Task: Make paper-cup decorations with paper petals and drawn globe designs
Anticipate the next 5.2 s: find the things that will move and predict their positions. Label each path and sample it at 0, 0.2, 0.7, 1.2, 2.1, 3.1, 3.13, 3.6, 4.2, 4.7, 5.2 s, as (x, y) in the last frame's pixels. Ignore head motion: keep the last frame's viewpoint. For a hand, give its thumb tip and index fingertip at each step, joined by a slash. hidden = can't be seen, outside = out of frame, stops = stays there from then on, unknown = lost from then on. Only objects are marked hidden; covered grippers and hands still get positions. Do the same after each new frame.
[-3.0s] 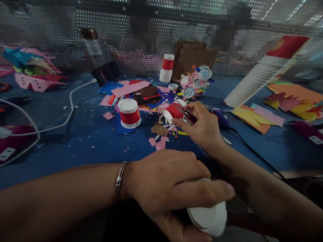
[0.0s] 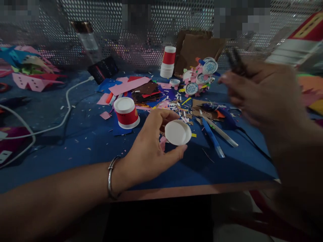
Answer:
white paper cup base: (178, 132) (171, 125) (172, 124) (175, 123) (168, 113) (165, 113) (166, 113) (169, 117) (170, 116) (168, 140) (168, 144)
small dark thread snips: (238, 66) (201, 94) (194, 116) (193, 117) (183, 122) (183, 121) (183, 121) (183, 120) (186, 119) (185, 128) (186, 134)
left hand: (185, 148)/(179, 122) (183, 139)/(169, 110) (181, 138)/(172, 111) (189, 138)/(175, 115) (174, 128)/(170, 105) (171, 127)/(170, 104) (171, 127)/(171, 104) (169, 131)/(177, 108) (176, 130)/(179, 106) (177, 143)/(170, 147) (178, 144)/(173, 146)
right hand: (221, 73)/(223, 83) (197, 93)/(196, 109) (173, 122)/(184, 124) (178, 120)/(183, 124) (176, 126)/(182, 133) (180, 123)/(188, 135) (181, 122)/(189, 135) (182, 122)/(193, 135) (186, 119)/(196, 133) (173, 137)/(183, 137) (174, 141)/(177, 142)

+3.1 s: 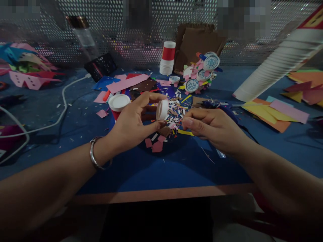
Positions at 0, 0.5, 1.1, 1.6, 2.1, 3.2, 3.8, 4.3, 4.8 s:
white paper cup base: (163, 110) (166, 115) (167, 114) (165, 139) (164, 144) (174, 135) (171, 127) (172, 127) (168, 128)
small dark thread snips: (181, 119) (181, 118) (183, 117) (182, 126) (184, 132) (194, 115) (190, 123) (191, 124) (183, 120)
left hand: (168, 126)/(168, 101) (166, 130)/(174, 105) (173, 129)/(176, 103) (174, 142)/(167, 147) (174, 143)/(170, 145) (195, 137)/(181, 136) (183, 127)/(178, 125) (184, 134)/(181, 127) (185, 131)/(173, 131)
right hand: (177, 120)/(187, 134) (178, 120)/(191, 134) (183, 117)/(194, 132) (169, 136)/(180, 136) (170, 140)/(175, 142) (188, 124)/(189, 132) (178, 130)/(184, 128) (178, 133)/(188, 132) (181, 129)/(189, 132)

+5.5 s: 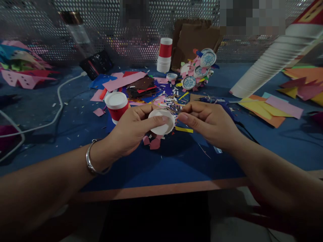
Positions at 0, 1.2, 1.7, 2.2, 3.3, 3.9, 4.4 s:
white paper cup base: (161, 122) (161, 126) (159, 126) (164, 135) (167, 143) (168, 141) (170, 140)
small dark thread snips: (178, 114) (179, 118) (181, 119) (178, 117) (187, 117) (187, 116) (186, 114)
left hand: (178, 118)/(169, 117) (174, 128)/(169, 124) (172, 129)/(168, 128) (176, 129)/(171, 133) (179, 135)/(171, 141) (179, 135)/(176, 138) (178, 125)/(178, 131)
right hand: (173, 118)/(182, 124) (172, 122)/(179, 128) (170, 126)/(179, 131) (176, 119)/(182, 124) (176, 139)/(183, 135) (174, 135)/(181, 132) (174, 127)/(181, 128)

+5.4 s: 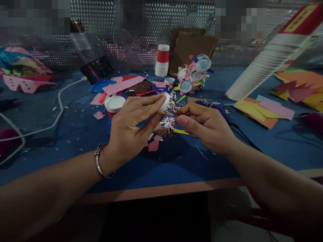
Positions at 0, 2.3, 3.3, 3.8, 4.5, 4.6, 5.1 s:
white paper cup base: (165, 104) (165, 143) (168, 110) (171, 120) (167, 128) (167, 129) (170, 130)
small dark thread snips: (176, 116) (185, 123) (187, 106) (191, 108) (185, 114) (185, 114) (186, 106)
left hand: (166, 113)/(172, 103) (178, 132)/(175, 135) (166, 113)/(160, 112) (173, 119)/(168, 110) (165, 109)/(165, 117) (169, 114)/(167, 122) (177, 125)/(171, 121)
right hand: (174, 123)/(178, 126) (170, 133)/(172, 132) (176, 115)/(177, 114) (177, 122)/(180, 119) (172, 130)/(176, 126) (172, 131)/(176, 126) (183, 113)/(178, 121)

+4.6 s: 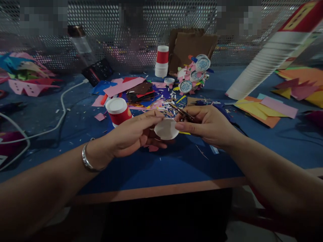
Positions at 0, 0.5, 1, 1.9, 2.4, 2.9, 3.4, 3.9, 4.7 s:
white paper cup base: (167, 129) (169, 131) (160, 111) (161, 110) (160, 111) (161, 113) (163, 116) (162, 116) (165, 137)
small dark thread snips: (184, 114) (185, 107) (175, 116) (178, 122) (178, 123) (176, 120) (176, 119) (176, 119) (182, 125)
left hand: (168, 115)/(167, 123) (176, 125)/(171, 121) (168, 126)/(165, 100) (163, 127)/(167, 98) (164, 126)/(167, 97) unknown
right hand: (171, 131)/(176, 126) (182, 113)/(178, 121) (176, 120)/(177, 129) (171, 128)/(174, 134) (170, 129)/(172, 134) (173, 125)/(179, 132) (175, 124)/(181, 133) (175, 125)/(183, 133) (169, 135)/(176, 135)

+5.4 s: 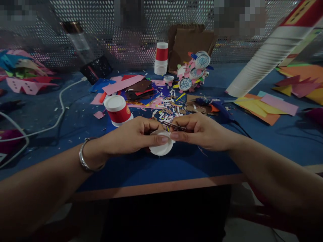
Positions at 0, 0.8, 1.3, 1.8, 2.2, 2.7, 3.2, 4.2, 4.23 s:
white paper cup base: (161, 143) (162, 123) (164, 124) (164, 126) (163, 126) (163, 126) (162, 126) (160, 122) (160, 122)
small dark thread snips: (178, 127) (175, 115) (179, 120) (182, 122) (182, 121) (182, 120) (181, 119) (176, 108) (176, 108)
left hand: (174, 144)/(166, 146) (169, 119)/(166, 124) (177, 131)/(173, 128) (172, 131)/(173, 127) (171, 128)/(170, 126) (171, 128)/(170, 127) (172, 127)/(167, 130) (170, 125)/(164, 120) (171, 126)/(164, 121)
right hand: (167, 141)/(177, 141) (172, 122)/(177, 127) (170, 130)/(180, 129) (170, 133)/(186, 132) (170, 131)/(186, 132) (170, 132)/(188, 132) (170, 130)/(190, 133) (175, 113)/(187, 123) (175, 112)/(186, 123)

